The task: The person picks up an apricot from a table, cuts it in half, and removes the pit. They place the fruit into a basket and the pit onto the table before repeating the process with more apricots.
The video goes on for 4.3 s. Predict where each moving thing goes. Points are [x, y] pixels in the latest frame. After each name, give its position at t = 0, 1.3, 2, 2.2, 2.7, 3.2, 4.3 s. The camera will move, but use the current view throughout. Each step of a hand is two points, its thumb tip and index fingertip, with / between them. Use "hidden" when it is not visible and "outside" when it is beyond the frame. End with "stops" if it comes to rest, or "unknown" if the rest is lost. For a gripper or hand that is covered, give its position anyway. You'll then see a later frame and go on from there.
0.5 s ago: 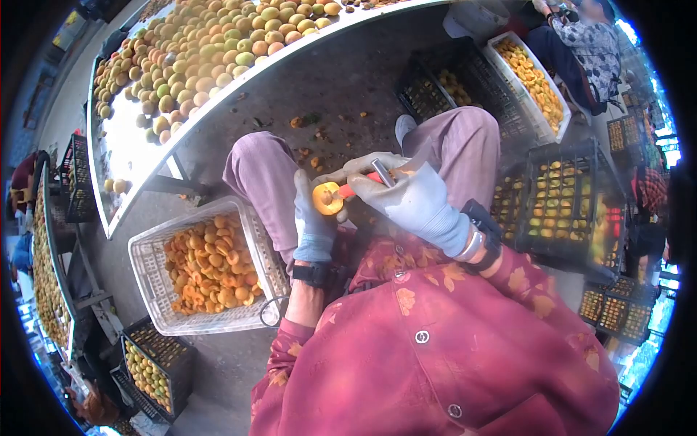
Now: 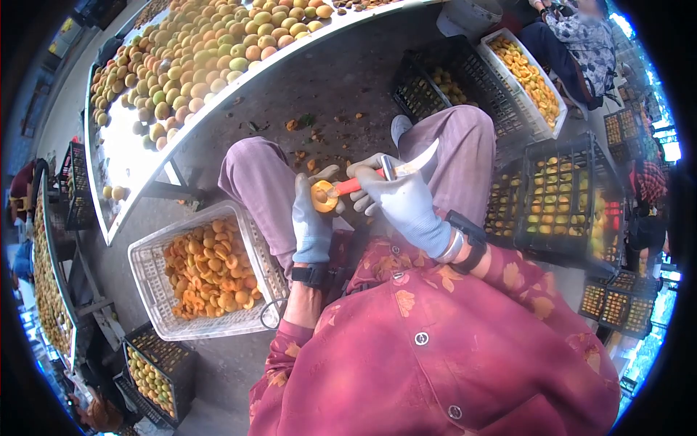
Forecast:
red-handled knife: [386, 174] [399, 181] [370, 188] [389, 162] [378, 187] [385, 186] [393, 190]
right hand: [357, 173]/[353, 174] [368, 183]/[355, 174] [344, 191]/[344, 185] [357, 171]/[356, 177] [354, 193]/[349, 185] [357, 187]/[348, 177] [379, 179]/[357, 182]

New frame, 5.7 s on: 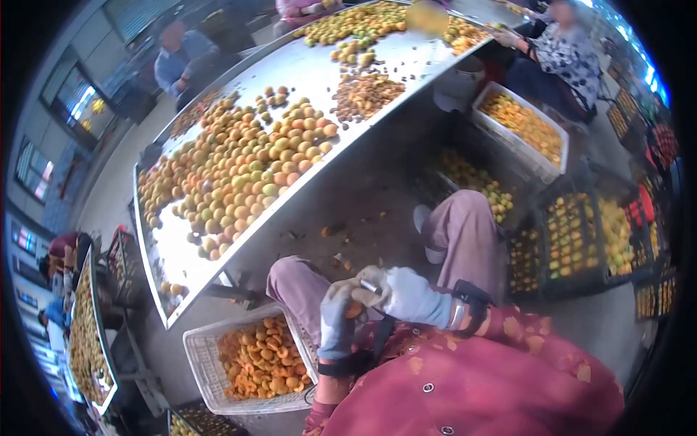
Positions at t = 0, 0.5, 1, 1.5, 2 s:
red-handled knife: [369, 287] [345, 263] [401, 68] [478, 203] [474, 197]
left hand: [348, 287]/[357, 284] [344, 278]/[344, 263] [255, 350]/[235, 348] [222, 296]/[229, 301] [187, 254]/[187, 248]
right hand: [358, 295]/[365, 283] [347, 266]/[344, 253] [389, 82]/[394, 77] [467, 185]/[456, 193] [463, 187]/[454, 192]

